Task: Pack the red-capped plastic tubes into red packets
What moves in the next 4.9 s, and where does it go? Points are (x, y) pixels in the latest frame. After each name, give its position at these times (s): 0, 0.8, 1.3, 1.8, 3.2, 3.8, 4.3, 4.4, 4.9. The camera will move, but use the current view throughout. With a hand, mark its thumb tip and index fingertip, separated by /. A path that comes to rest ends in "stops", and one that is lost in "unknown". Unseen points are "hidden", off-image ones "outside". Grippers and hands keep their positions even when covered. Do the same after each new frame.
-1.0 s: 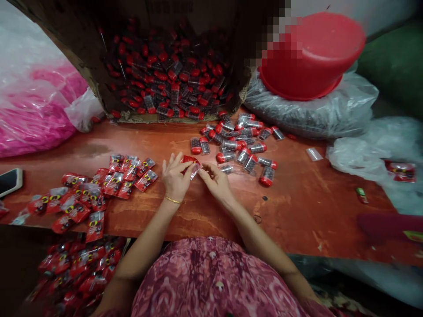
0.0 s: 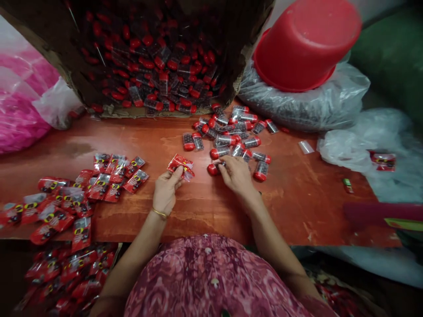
red-capped plastic tube: (217, 167) (211, 182) (207, 178) (204, 175) (198, 173) (203, 170) (203, 175) (203, 174) (196, 177)
red printed packet: (185, 169) (194, 173) (193, 165) (192, 162) (191, 161) (191, 163) (190, 166) (192, 168) (190, 173)
left hand: (184, 167)/(182, 170) (196, 170)/(194, 174) (199, 170)/(194, 167) (199, 168)/(199, 167) (200, 166)/(205, 169) (201, 170)/(208, 174) (205, 166)/(209, 167) (208, 169)/(212, 170) (203, 174)/(203, 179)
right hand: (217, 166)/(214, 163) (209, 185)/(210, 186) (203, 178)/(202, 178) (201, 177)/(202, 175) (203, 177)/(202, 180) (207, 176)/(208, 175) (204, 181)/(204, 178) (205, 180)/(204, 180) (196, 189)/(205, 188)

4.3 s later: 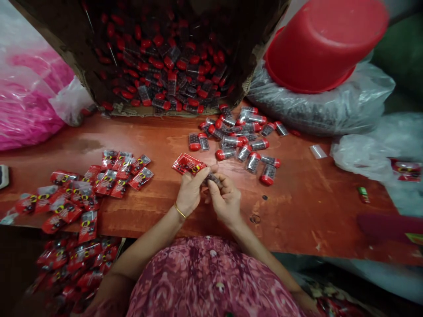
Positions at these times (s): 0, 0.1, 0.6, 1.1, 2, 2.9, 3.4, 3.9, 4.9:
red-capped plastic tube: (208, 176) (209, 175) (201, 178) (199, 179) hidden hidden hidden hidden hidden
red printed packet: (195, 166) (197, 168) (194, 173) (195, 176) (87, 162) stops
red-capped plastic tube: (253, 162) (253, 162) (253, 162) (253, 162) (233, 174) (236, 169) (236, 169) (235, 173) (218, 181)
red printed packet: hidden hidden hidden hidden (188, 168) (200, 173) (195, 169) (195, 166) (199, 166)
left hand: (211, 167)/(215, 168) (214, 170)/(217, 171) (208, 174)/(208, 180) (209, 181)/(208, 185) (192, 168)/(189, 163) (204, 177)/(207, 176) (197, 167)/(195, 171) (194, 163)/(194, 167) (209, 174)/(203, 167)
right hand: (209, 182)/(209, 179) (210, 181)/(209, 180) (200, 190)/(210, 189) (197, 189)/(210, 193) (226, 173)/(233, 166) (210, 172)/(208, 179) (228, 169)/(222, 178) (232, 178)/(236, 175) (220, 185)/(217, 180)

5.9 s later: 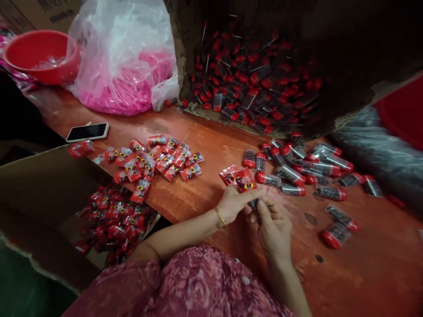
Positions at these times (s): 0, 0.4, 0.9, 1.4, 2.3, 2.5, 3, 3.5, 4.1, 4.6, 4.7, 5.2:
red-capped plastic tube: (252, 199) (252, 196) (257, 195) (255, 191) hidden hidden hidden hidden hidden hidden hidden hidden
red printed packet: (246, 181) (244, 177) (251, 179) (247, 182) (173, 149) (162, 144) stops
red-capped plastic tube: (268, 179) (268, 179) (268, 179) (268, 179) (267, 177) (269, 190) (268, 197) (276, 198) (288, 199) (274, 194) (268, 198) (278, 215)
red printed packet: hidden hidden hidden hidden (231, 174) (234, 175) (231, 175) (234, 173) (248, 178) (249, 178) (248, 177) (253, 181)
left hand: (266, 189)/(259, 199) (261, 186)/(255, 196) (267, 196)/(260, 203) (260, 192)/(257, 202) (166, 144)/(185, 142) (234, 168)/(230, 163) (236, 176)/(234, 169) (237, 170)/(237, 170) (260, 186)/(253, 186) (255, 179)/(245, 180) (254, 177)/(245, 179) (260, 182)/(249, 184)
right hand: (257, 200)/(254, 197) (255, 202)/(250, 202) (259, 204)/(254, 205) (256, 200)/(252, 200) (265, 183)/(267, 173) (264, 193)/(267, 185) (260, 200)/(262, 193) (255, 192)/(253, 185) (257, 186)/(248, 191) (273, 201)/(276, 192) (267, 203)/(271, 196) (271, 222)/(277, 209)

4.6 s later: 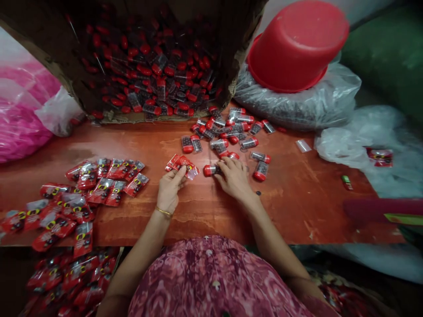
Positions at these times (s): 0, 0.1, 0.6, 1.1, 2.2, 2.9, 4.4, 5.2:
red-capped plastic tube: (213, 169) (211, 175) (215, 187) (208, 181) (188, 180) hidden hidden hidden
red printed packet: (188, 167) (186, 167) (190, 168) (191, 168) (180, 175) (95, 190) stops
red-capped plastic tube: (232, 158) (232, 158) (232, 158) (232, 158) (232, 158) (225, 167) (220, 171) (211, 186)
red printed packet: hidden hidden hidden hidden hidden (176, 168) (190, 172) (194, 173)
left hand: (187, 167)/(185, 170) (186, 166)/(185, 169) (191, 168)/(190, 172) (199, 170)/(194, 169) (193, 178)/(192, 178) (135, 167)/(143, 164) (191, 173)/(188, 177) (195, 174)/(193, 176)
right hand: (217, 174)/(217, 166) (214, 178)/(215, 170) (216, 194)/(217, 181) (209, 188)/(211, 176) (188, 181)/(196, 181) (222, 171)/(227, 161) (210, 176)/(216, 173) (220, 188)/(214, 187)

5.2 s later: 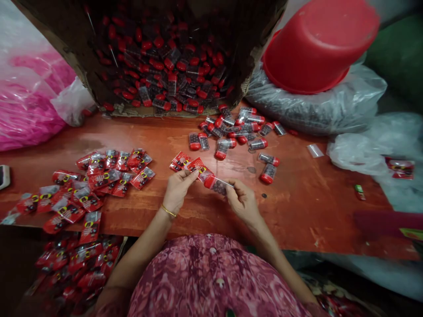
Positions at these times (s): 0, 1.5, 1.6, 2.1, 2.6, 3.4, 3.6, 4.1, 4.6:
red-capped plastic tube: (217, 184) (197, 175) (195, 176) hidden hidden hidden hidden hidden hidden
red printed packet: (200, 170) (191, 165) (189, 167) (168, 165) (136, 152) stops
red-capped plastic tube: (221, 151) (221, 151) (221, 151) (221, 151) (220, 173) (229, 172) stops
red printed packet: hidden hidden hidden hidden (184, 165) (192, 162) (195, 162) (201, 161) (201, 166)
left hand: (201, 171)/(199, 173) (201, 166)/(200, 170) (200, 164)/(198, 168) (171, 161)/(177, 165) (186, 162)/(181, 156) (193, 167)/(195, 162) (194, 167)/(195, 161) (201, 172)/(201, 172) (193, 168)/(184, 155)
right hand: (225, 186)/(219, 185) (203, 179)/(200, 175) (203, 183)/(202, 174) (205, 167)/(208, 164) (214, 177)/(219, 166) (199, 163)/(201, 161) (200, 165)/(203, 166) (210, 164)/(210, 179) (213, 163)/(213, 177)

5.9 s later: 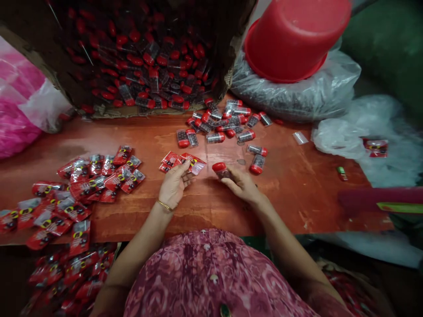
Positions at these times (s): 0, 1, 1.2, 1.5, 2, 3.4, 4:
red-capped plastic tube: (223, 171) (210, 178) (205, 176) (200, 172) (193, 172) (186, 168) hidden
red printed packet: (193, 164) (197, 165) (193, 166) (190, 161) (183, 163) (177, 164) (85, 170)
left hand: (191, 160)/(191, 163) (207, 173)/(202, 167) (205, 171)/(201, 169) (200, 167)/(198, 168) (197, 166)/(194, 169) (185, 166)/(189, 172) (102, 160)/(127, 155)
right hand: (222, 178)/(215, 170) (216, 175)/(210, 175) (210, 174)/(206, 176) (205, 173)/(202, 173) (201, 176)/(200, 173) (186, 172)/(193, 169) (260, 166)/(254, 157)

